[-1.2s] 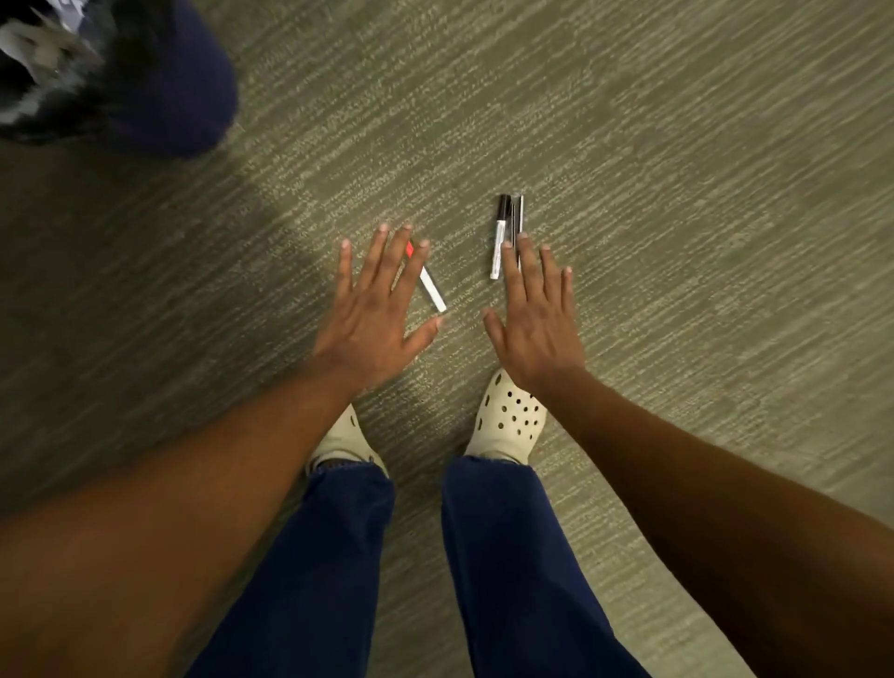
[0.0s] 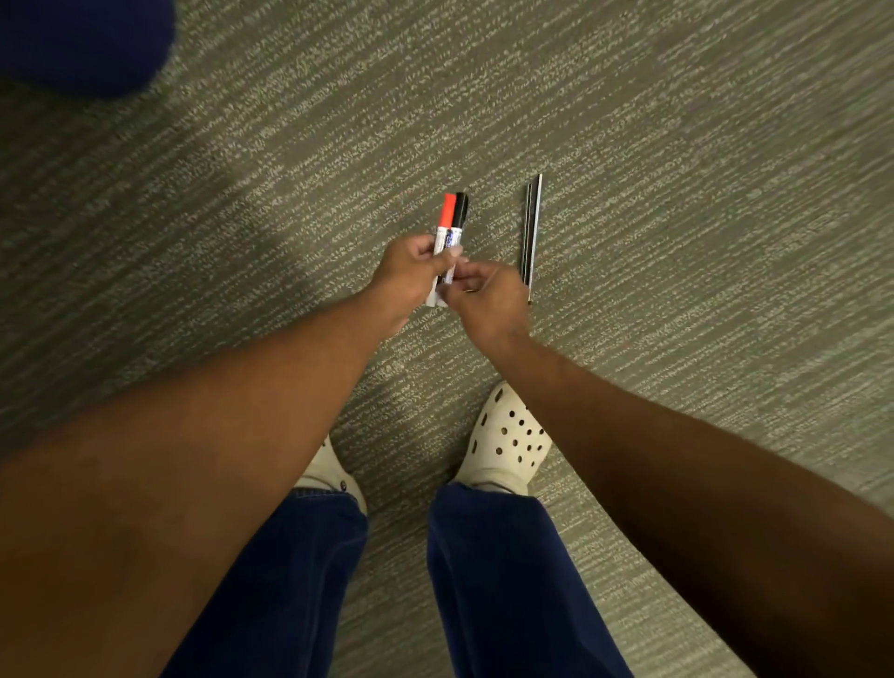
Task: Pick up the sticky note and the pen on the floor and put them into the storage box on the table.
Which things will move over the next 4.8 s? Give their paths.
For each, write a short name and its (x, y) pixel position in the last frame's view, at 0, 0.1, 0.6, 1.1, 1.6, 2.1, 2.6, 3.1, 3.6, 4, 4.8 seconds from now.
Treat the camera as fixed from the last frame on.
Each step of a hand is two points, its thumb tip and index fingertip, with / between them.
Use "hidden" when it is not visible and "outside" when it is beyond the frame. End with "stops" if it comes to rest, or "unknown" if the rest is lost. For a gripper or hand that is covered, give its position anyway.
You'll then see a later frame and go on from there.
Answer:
red-capped marker: (440, 247) (437, 254) (433, 267) (418, 261) (176, 283) hidden hidden hidden hidden hidden hidden
black-capped marker: (453, 247) (448, 254) (444, 267) (429, 261) (227, 276) hidden hidden hidden hidden hidden hidden
pair of black and silver pencils: (532, 235) (532, 235) (529, 245) (527, 248) (447, 261) hidden hidden hidden hidden hidden hidden
left hand: (455, 250)/(460, 249) (458, 263)/(455, 254) (447, 275)/(446, 262) (432, 262)/(437, 256) (233, 276)/(246, 264) unknown
right hand: (443, 290)/(447, 277) (446, 289)/(447, 285) (516, 256)/(537, 257) (526, 264)/(530, 263) (454, 312)/(457, 249) unknown

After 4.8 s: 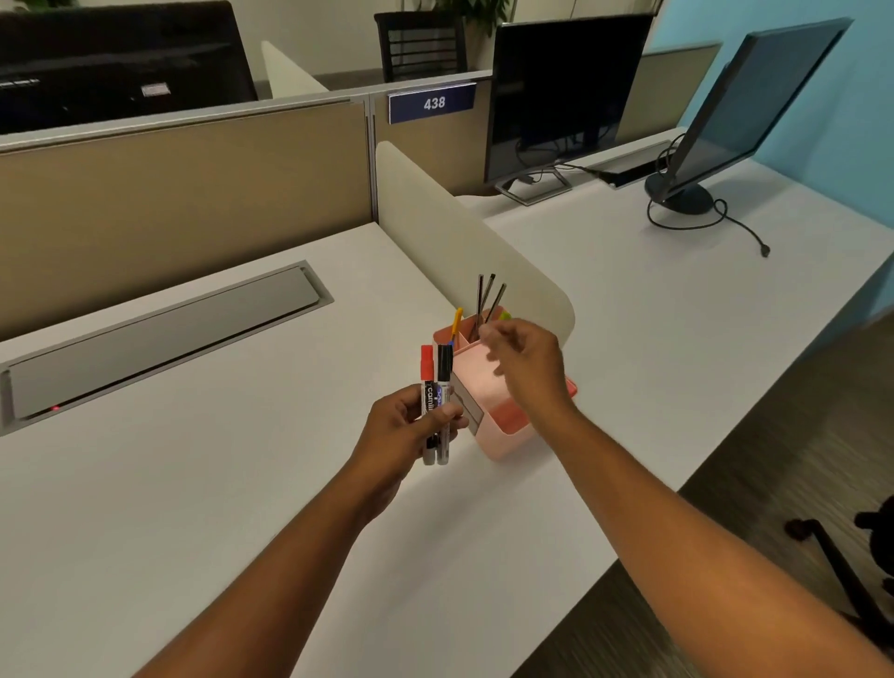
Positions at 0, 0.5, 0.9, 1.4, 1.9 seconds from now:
red-capped marker: (429, 403) (458, 418) (450, 418) (492, 438) (537, 394)
black-capped marker: (443, 403) (527, 387) (509, 400) (510, 407) (511, 416)
left hand: (454, 399)/(455, 390) (480, 415)/(487, 410) (468, 416)/(458, 394) (509, 442)/(483, 412) (499, 441)/(463, 404)
right hand: (485, 328)/(485, 327) (526, 367)/(549, 336) (501, 399)/(514, 373) (480, 408)/(503, 356) (531, 383)/(541, 354)

